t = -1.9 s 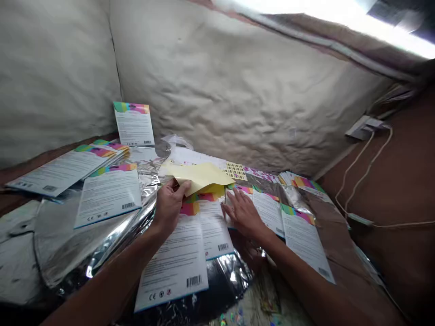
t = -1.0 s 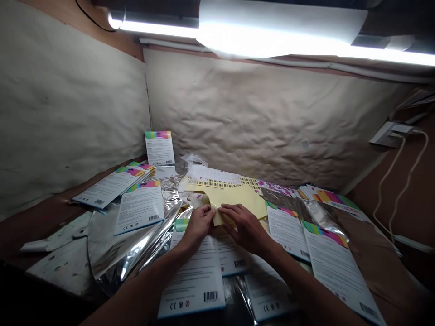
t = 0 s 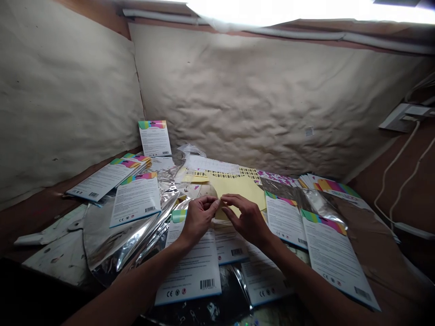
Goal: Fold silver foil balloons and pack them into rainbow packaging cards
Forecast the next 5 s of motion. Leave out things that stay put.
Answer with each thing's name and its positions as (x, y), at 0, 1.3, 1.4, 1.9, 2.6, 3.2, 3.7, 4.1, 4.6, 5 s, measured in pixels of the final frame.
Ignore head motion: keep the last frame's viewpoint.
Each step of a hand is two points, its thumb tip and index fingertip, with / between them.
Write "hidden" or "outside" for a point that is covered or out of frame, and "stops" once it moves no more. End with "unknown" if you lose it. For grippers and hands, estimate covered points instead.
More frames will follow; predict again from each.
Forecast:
yellow sticker sheet: (238, 191) (226, 192) (225, 193) (225, 192) (221, 191) (209, 185) (212, 186) (233, 193) (230, 190) (229, 188)
rainbow packaging card: (285, 219) (285, 219) (285, 219) (285, 219) (279, 208) (262, 208) (248, 262) (251, 264) stops
left hand: (223, 201)/(223, 201) (216, 195)/(211, 197) (217, 195)/(212, 197) (216, 194)/(210, 196) (210, 194)/(204, 192) (200, 190)/(196, 186) (200, 191)/(196, 185) (217, 200)/(217, 197) (222, 203)/(224, 200) (223, 203)/(225, 200)
right hand: (225, 208)/(220, 200) (259, 215)/(253, 217) (259, 223)/(253, 224) (253, 232)/(246, 227) (264, 222)/(277, 206) (280, 228)/(268, 211) (230, 256)/(234, 224) (232, 214)/(226, 205) (226, 204)/(219, 203) (224, 208)/(220, 202)

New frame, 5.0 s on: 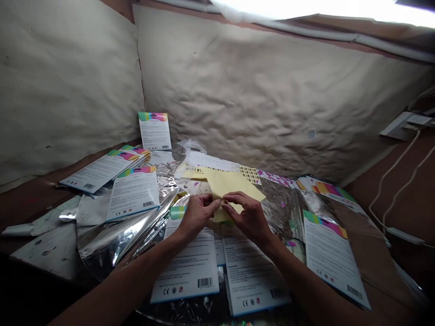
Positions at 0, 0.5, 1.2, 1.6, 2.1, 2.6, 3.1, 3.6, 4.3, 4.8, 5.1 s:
yellow sticker sheet: (231, 187) (227, 187) (223, 187) (223, 186) (223, 187) (229, 190) (237, 195) (234, 196) (215, 186) (215, 190) (215, 191)
rainbow packaging card: (333, 257) (333, 257) (333, 257) (333, 257) (333, 257) (336, 259) (308, 277) (312, 259) stops
left hand: (225, 201)/(226, 198) (219, 197)/(218, 191) (217, 194)/(216, 189) (218, 195)/(217, 190) (213, 195)/(212, 187) (215, 199)/(216, 194) (221, 205)/(220, 200) (231, 210)/(224, 205) (235, 212)/(228, 201) (234, 217)/(231, 207) (235, 216)/(231, 206)
right hand: (225, 206)/(221, 200) (250, 204)/(246, 206) (244, 226)/(239, 225) (241, 239)/(237, 227) (282, 236)/(280, 223) (312, 280)/(315, 250) (293, 315)/(284, 281) (237, 218)/(232, 209) (237, 217)/(234, 211) (243, 218)/(236, 215) (243, 217)/(236, 215)

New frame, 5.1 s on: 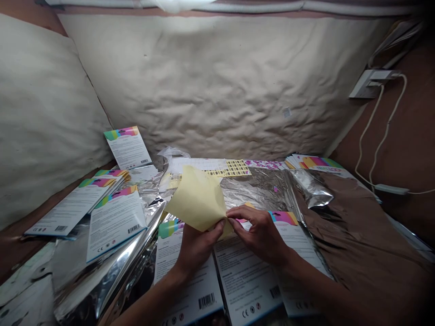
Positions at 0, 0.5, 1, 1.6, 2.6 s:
yellow sticker sheet: (198, 199) (198, 198) (201, 198) (185, 201) (184, 210)
left hand: (224, 220)/(219, 209) (223, 220)/(219, 209) (223, 219)/(217, 210) (220, 217)/(208, 205) (225, 226)/(218, 215)
right hand: (232, 219)/(225, 218) (233, 220)/(224, 219) (247, 202)/(244, 203) (284, 224)/(277, 223) (282, 215)/(273, 213)

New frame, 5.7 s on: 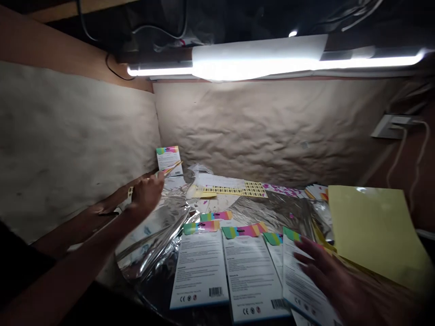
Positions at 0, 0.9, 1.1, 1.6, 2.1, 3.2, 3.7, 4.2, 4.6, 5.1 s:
yellow sticker sheet: (374, 231) (374, 231) (374, 231) (374, 231) (374, 231) (378, 228) (289, 213) (261, 205) (248, 199) (237, 202)
rainbow packaging card: (150, 181) (246, 269) (249, 272) (254, 270) (253, 265) (259, 263) stops
rainbow packaging card: hidden (226, 218) (216, 224) (200, 230) stops
rainbow packaging card: hidden (244, 211) (239, 217) (236, 229) (251, 218) (251, 218) hidden hidden hidden hidden
left hand: (164, 183)/(166, 179) (235, 240)/(235, 231) (225, 227)/(224, 224) (202, 225)/(187, 201) (229, 264)/(234, 230) (273, 270)/(278, 243) (278, 224)/(282, 226) (259, 218)/(259, 221) (259, 218)/(260, 221) (263, 228)/(262, 228)

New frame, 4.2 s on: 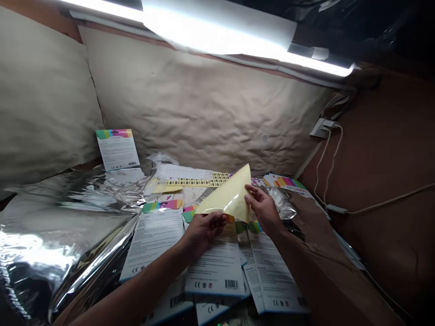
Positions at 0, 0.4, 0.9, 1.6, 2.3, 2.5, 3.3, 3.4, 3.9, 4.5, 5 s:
yellow sticker sheet: (228, 197) (215, 193) (203, 197) (206, 204) (200, 205) (198, 203) (202, 202) (201, 203) (193, 216) stops
left hand: (225, 212)/(225, 214) (225, 212)/(226, 214) (229, 220)/(228, 220) (231, 221)/(229, 215) (215, 218)/(215, 207) (217, 212)/(216, 207) (218, 214)/(216, 211) (218, 215)/(218, 213) (223, 225)/(215, 216) (226, 226)/(219, 214) (227, 225)/(222, 214)
right hand: (246, 195)/(247, 185) (229, 215)/(223, 213) (228, 219)/(226, 218) (229, 218)/(227, 216) (235, 213)/(229, 208) (230, 220)/(225, 210) (230, 227)/(223, 213) (230, 225)/(223, 213) (229, 220)/(224, 219) stops

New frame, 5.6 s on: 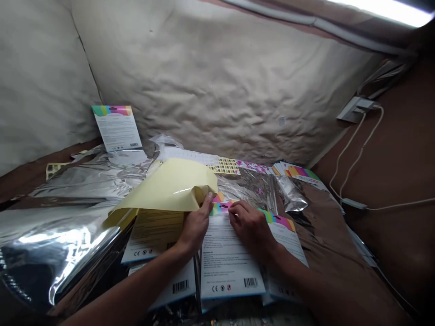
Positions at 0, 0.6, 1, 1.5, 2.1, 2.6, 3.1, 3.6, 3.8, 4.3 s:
yellow sticker sheet: (170, 187) (173, 189) (187, 186) (209, 186) (192, 195) (193, 198) (205, 194) (208, 195) stops
left hand: (215, 199)/(212, 195) (216, 200)/(217, 198) (226, 200)/(231, 201) (227, 201)/(222, 192) (231, 206)/(231, 207) (234, 214)/(232, 211) (233, 213)/(230, 207) (233, 214)/(224, 203) (234, 213)/(226, 203) (235, 214)/(231, 208)
right hand: (233, 211)/(229, 216) (225, 221)/(220, 221) (241, 194)/(241, 186) (248, 195)/(264, 174) (236, 211)/(229, 208) (239, 210)/(235, 212) (295, 220)/(289, 221) (288, 226)/(283, 227) (288, 225)/(283, 227) (284, 226)/(279, 227)

